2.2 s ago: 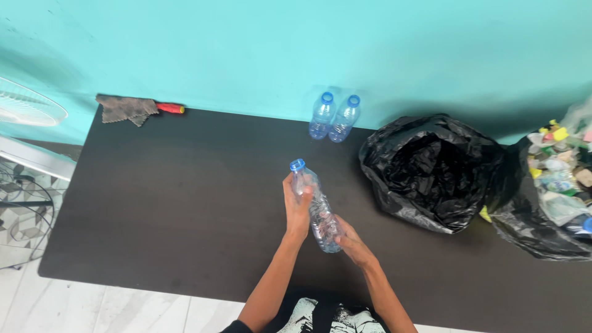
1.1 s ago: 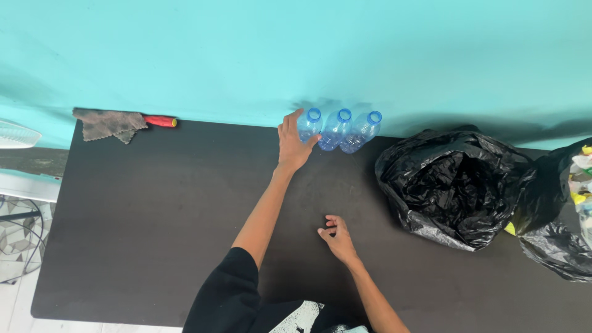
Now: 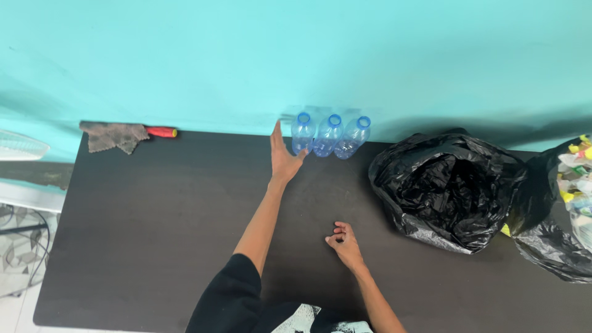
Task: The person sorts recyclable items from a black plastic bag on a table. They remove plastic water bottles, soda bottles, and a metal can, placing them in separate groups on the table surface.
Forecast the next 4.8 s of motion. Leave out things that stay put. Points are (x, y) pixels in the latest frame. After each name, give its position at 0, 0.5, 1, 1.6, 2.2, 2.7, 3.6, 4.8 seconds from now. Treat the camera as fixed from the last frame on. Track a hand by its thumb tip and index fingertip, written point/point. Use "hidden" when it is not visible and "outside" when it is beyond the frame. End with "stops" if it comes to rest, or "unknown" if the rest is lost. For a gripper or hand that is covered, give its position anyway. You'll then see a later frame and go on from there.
clear plastic water bottle with blue neck: outside outside outside outside outside outside outside (442, 234)
left hand: (306, 152)/(278, 123) (319, 217)/(304, 204) (370, 249)/(371, 244) (431, 264)/(431, 262) (554, 260)/(566, 248) (564, 251)/(575, 226) (580, 256)/(576, 227) (405, 266)/(387, 237)
right hand: (327, 238)/(336, 224) (344, 243)/(352, 231) (396, 250)/(400, 243) (471, 265)/(470, 262) (591, 253)/outside outside outside (419, 235)/(432, 209)

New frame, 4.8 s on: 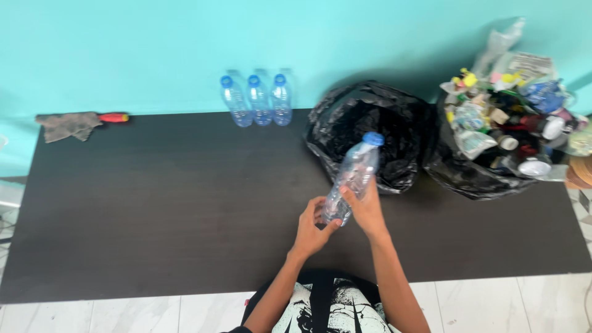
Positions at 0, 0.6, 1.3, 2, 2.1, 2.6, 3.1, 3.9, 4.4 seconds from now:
clear plastic water bottle with blue neck: (352, 179) (270, 178) (213, 134) (203, 110) (203, 109) (213, 94) stops
left hand: (340, 220)/(325, 198) (281, 211)/(263, 188) (234, 162)/(218, 146) (227, 137)/(206, 119) (228, 138)/(206, 121) (242, 175)/(238, 173) (309, 208)/(307, 206) (394, 219)/(391, 217) (416, 220)/(415, 218)
right hand: (343, 188)/(356, 164) (270, 191)/(285, 170) (279, 197)/(293, 185) (292, 194)/(305, 183) (292, 195)/(305, 183) (299, 196)/(310, 185) (341, 205)/(346, 196) (471, 208)/(469, 215) (473, 181)/(524, 186)

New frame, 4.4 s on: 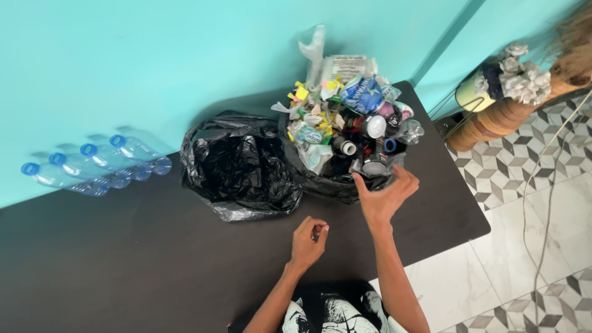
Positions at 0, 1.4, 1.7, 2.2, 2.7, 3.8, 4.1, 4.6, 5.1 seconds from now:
small red and black drink bottle: (373, 167) (381, 178) (390, 173) (401, 175) (362, 188) (290, 218) (268, 221) (226, 234) (142, 242)
left hand: (327, 225)/(324, 225) (337, 224)/(335, 223) (337, 223)/(335, 223) (338, 223)/(336, 223) (339, 218)/(327, 195) (291, 240)/(281, 208) (270, 242)/(254, 208) (221, 258)/(201, 229) (157, 248)/(130, 236)
right hand: (355, 173)/(394, 164) (393, 201)/(411, 185) (405, 197)/(417, 181) (424, 197)/(415, 180) (379, 200)/(353, 186) (307, 197)/(283, 189) (285, 198)/(265, 194) (246, 210)/(226, 206) (210, 231)/(203, 230)

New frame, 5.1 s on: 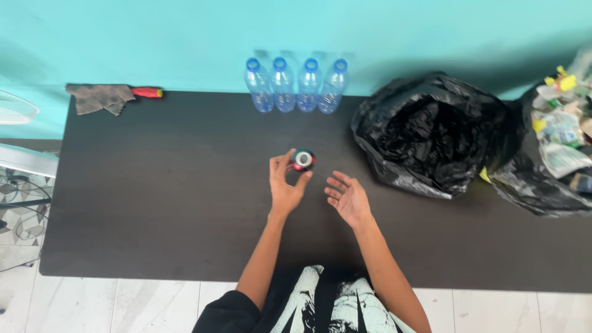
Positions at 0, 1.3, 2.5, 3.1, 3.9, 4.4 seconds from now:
small red and black drink bottle: (302, 161) (271, 116) stops
left hand: (310, 173)/(293, 149) (278, 164)/(274, 161) (380, 209)/(378, 207) (444, 214)/(442, 212) (519, 217)/(516, 214) (557, 205)/(557, 205)
right hand: (347, 178)/(335, 174) (358, 195)/(349, 191) (438, 211)/(429, 205) (508, 219)/(499, 211) (588, 227)/(583, 224) outside

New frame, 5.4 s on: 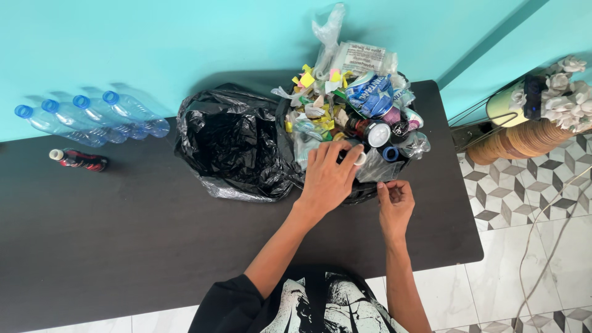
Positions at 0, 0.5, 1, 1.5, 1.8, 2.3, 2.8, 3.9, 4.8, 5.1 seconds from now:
small black and yellow drink bottle: (350, 154) (345, 156) (319, 196) (276, 196) (248, 207) (193, 221) (136, 230) (109, 160) (102, 153) (102, 153)
left hand: (356, 167)/(361, 148) (336, 176)/(326, 152) (291, 183)/(292, 168) (273, 208)/(259, 181) (244, 212)/(233, 190) (191, 232)/(176, 206) (152, 238)/(133, 220) (120, 235)/(112, 229) (128, 233)/(124, 230) (144, 231)/(143, 230)
right hand: (380, 183)/(386, 187) (385, 186)/(393, 186) (361, 208)/(346, 180) (299, 209)/(298, 195) (262, 226)/(265, 203) (210, 239)/(214, 217) (144, 235)/(146, 211) (112, 159)/(112, 146) (128, 185)/(135, 169) (164, 210)/(168, 199)

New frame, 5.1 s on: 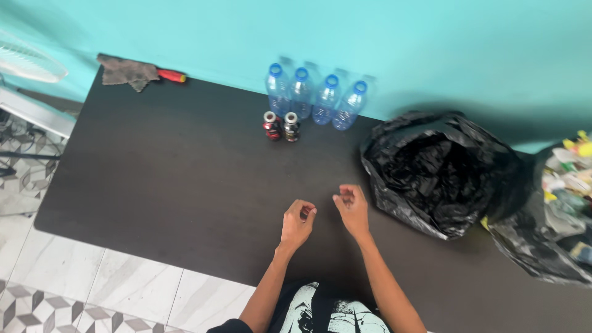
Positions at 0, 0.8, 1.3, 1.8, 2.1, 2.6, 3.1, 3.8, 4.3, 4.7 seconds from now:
small red and black drink bottle: outside outside outside outside outside outside outside (504, 224) (422, 205) (368, 192)
left hand: (314, 210)/(313, 208) (388, 235)/(386, 233) (430, 251)/(429, 248) (447, 254)/(446, 251) (451, 256)/(450, 253) (465, 262)/(463, 259) (474, 266)/(470, 264) (492, 243)/(487, 220) (430, 222)/(411, 203) (375, 207)/(362, 187)
right hand: (335, 197)/(340, 189) (434, 231)/(437, 227) (513, 262)/(519, 260) (587, 274)/outside outside outside outside (506, 243)/(480, 228) (436, 225)/(422, 208) (370, 217)/(369, 200)

